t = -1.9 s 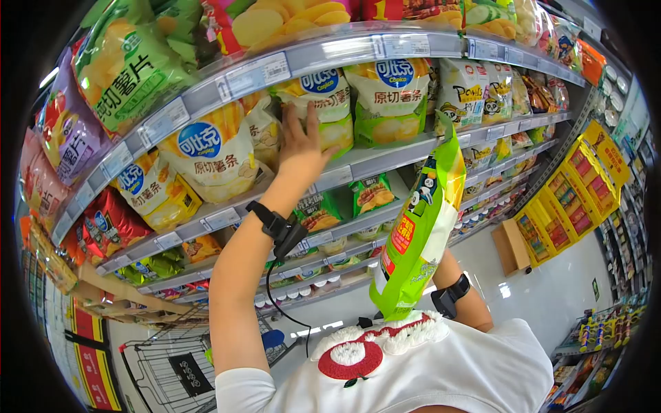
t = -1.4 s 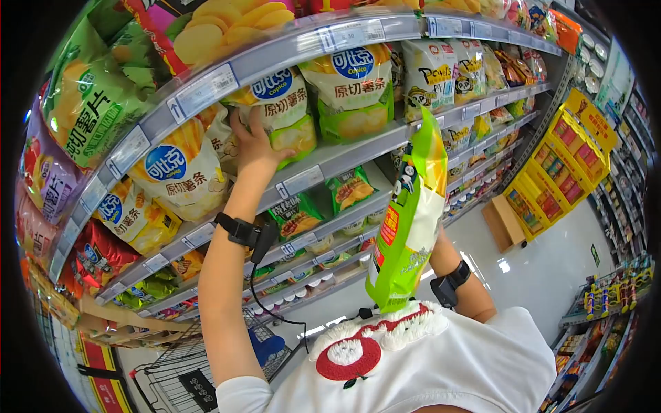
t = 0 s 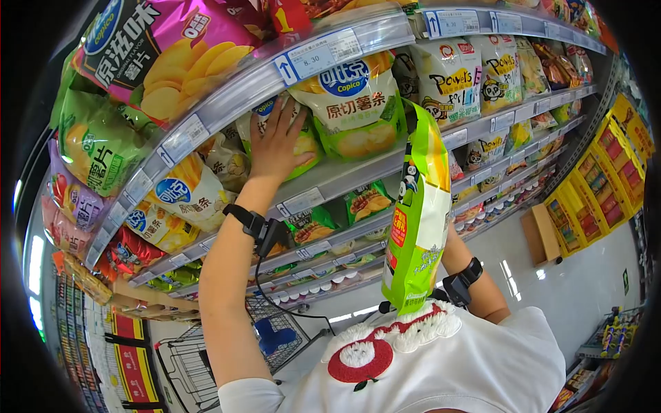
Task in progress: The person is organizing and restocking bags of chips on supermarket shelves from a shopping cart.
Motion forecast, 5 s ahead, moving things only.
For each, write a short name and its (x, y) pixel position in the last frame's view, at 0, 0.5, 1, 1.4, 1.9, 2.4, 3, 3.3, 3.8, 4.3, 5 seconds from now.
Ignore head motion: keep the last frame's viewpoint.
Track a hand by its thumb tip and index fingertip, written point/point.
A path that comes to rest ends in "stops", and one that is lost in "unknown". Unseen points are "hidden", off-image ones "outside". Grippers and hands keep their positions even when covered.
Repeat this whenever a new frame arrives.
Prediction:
green and white Copico fries bag: (417, 212) (415, 207) (314, 302) (217, 339) (233, 341) (250, 348) hidden hidden hidden hidden hidden
left hand: (311, 155)/(303, 111) (306, 157)/(301, 119) (298, 341)/(301, 320) (233, 367)/(221, 361) (231, 353)/(230, 350) (249, 356)/(248, 355) (232, 265)/(229, 261) (274, 175)/(241, 154) (286, 169)/(243, 149) (249, 143)/(263, 137) (250, 122)/(270, 117)
right hand: (431, 203)/(407, 196) (428, 198)/(408, 193) (339, 289)/(327, 279) (231, 333)/(227, 326) (237, 333)/(235, 329) (253, 336)/(250, 334) (254, 233)/(252, 223) (292, 166)/(309, 124) (287, 158)/(322, 114) (289, 114)/(293, 121) (298, 100)/(292, 107)

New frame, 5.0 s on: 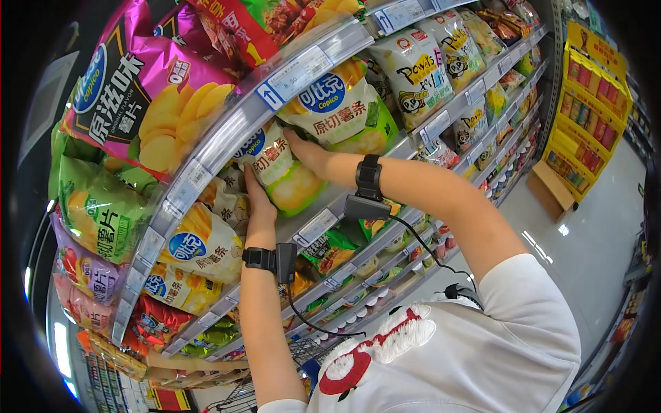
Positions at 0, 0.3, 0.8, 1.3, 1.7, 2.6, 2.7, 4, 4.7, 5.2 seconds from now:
left hand: (245, 164)/(263, 156) (246, 159)/(266, 150) (244, 161)/(261, 157) (261, 160)/(232, 164) (294, 173)/(240, 165) (273, 176)/(233, 169) (264, 179)/(232, 174) (287, 202)/(239, 178) (279, 197)/(243, 173) (287, 330)/(278, 322)
right hand: (285, 131)/(281, 141) (284, 124)/(282, 132) (286, 130)/(300, 141) (296, 148)/(304, 154) (306, 139)/(308, 144) (260, 140)/(288, 128) (251, 129)/(271, 116) (273, 193)/(288, 147) (301, 191)/(300, 150) (279, 312)/(271, 319)

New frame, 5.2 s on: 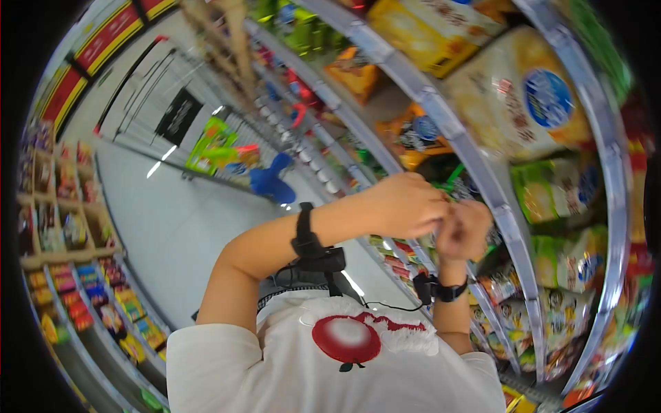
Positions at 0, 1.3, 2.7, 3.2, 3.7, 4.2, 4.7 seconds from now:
green and white Copico fries bag: (238, 159) (275, 137) (556, 265) (562, 248) (567, 223) (569, 218) (581, 222)
left hand: (431, 221)/(441, 207) (249, 166)/(246, 160) (526, 262)/(553, 231) (552, 263)/(587, 225) (542, 223)/(551, 191) (536, 219)/(543, 197) (531, 214)/(541, 188)
right hand: (456, 212)/(454, 207) (327, 195)/(338, 180) (551, 278)/(571, 272) (537, 246)/(553, 236) (538, 249)/(556, 237) (556, 262)/(569, 240) (584, 268)/(615, 264)

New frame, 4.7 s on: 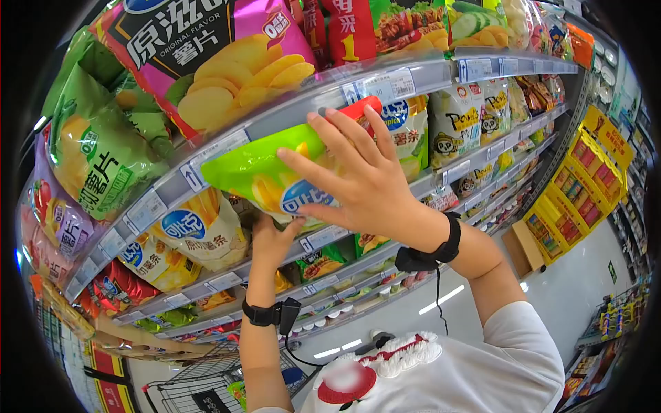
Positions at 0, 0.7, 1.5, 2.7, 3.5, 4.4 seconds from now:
green and white Copico fries bag: (291, 178) (303, 184) (308, 177) stops
green and white Copico fries bag: (407, 136) (407, 136) (407, 136) (384, 139) (350, 122) (356, 123)
left hand: (301, 222)/(281, 204) (311, 209)/(281, 173) (314, 184)/(280, 150) (396, 186)/(379, 148) (367, 135)/(325, 128) (399, 137)/(337, 121)
right hand: (313, 205)/(294, 155) (326, 210)/(301, 171) (303, 162)/(299, 129) (411, 161)/(436, 123) (391, 140)/(412, 115) (405, 91)/(389, 87)

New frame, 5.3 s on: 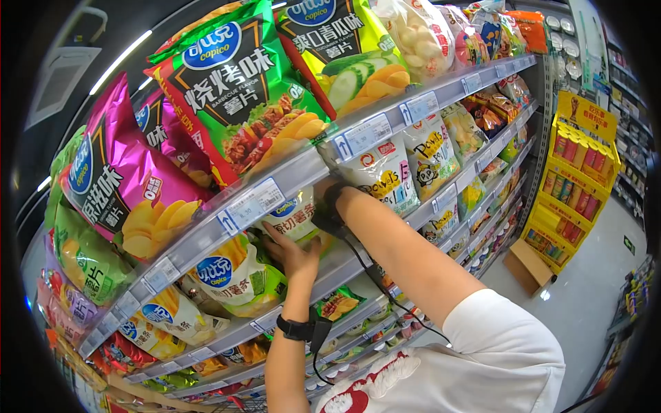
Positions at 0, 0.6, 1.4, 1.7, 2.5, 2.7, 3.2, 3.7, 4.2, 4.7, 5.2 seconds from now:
green and white Copico fries bag: (294, 219) (295, 222) (300, 221) (297, 216) (302, 228) (300, 221) (299, 219) (297, 235) stops
left hand: (317, 240)/(262, 223) (312, 240)/(262, 224) (310, 238)/(264, 222) (309, 238)/(264, 222) (282, 203)/(253, 195) (286, 196)/(255, 190) (290, 203)/(259, 194) (372, 312)/(365, 286) outside unknown
right hand: (309, 170)/(310, 168) (309, 174)/(310, 171) (304, 157)/(301, 160) (306, 160)/(300, 165) (289, 203)/(294, 175) (283, 194)/(292, 163) (293, 207)/(298, 176) (379, 302)/(373, 299) outside unknown

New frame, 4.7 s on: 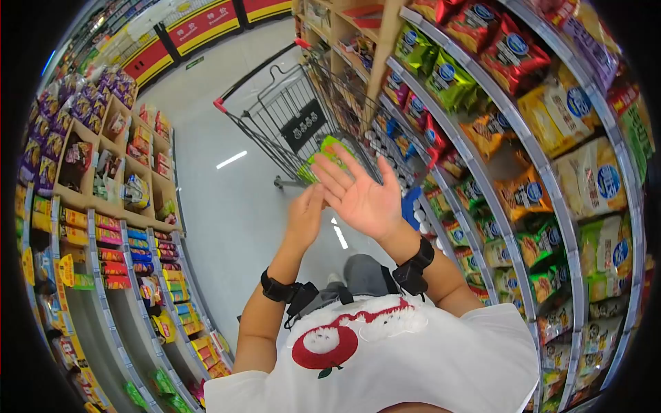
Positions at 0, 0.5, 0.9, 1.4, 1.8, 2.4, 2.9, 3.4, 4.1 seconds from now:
green and white Copico fries bag: (324, 157) (324, 157) (330, 162) (328, 174) (328, 179) (345, 150) (370, 206) (315, 376) (324, 377)
left hand: (320, 188)/(328, 187) (316, 126)/(315, 133) (320, 144)/(324, 152) (318, 156)/(314, 166) (319, 160)/(314, 170) (341, 131)/(340, 135) (318, 185)/(346, 178) (261, 335)/(298, 353) (253, 335)/(294, 358)
right hand: (382, 153)/(336, 144) (368, 132)/(357, 138) (355, 164)/(351, 174) (340, 154)/(337, 161) (340, 160)/(344, 171) (354, 134)/(358, 144) (338, 228)/(368, 242) (243, 398)/outside outside/(255, 405)

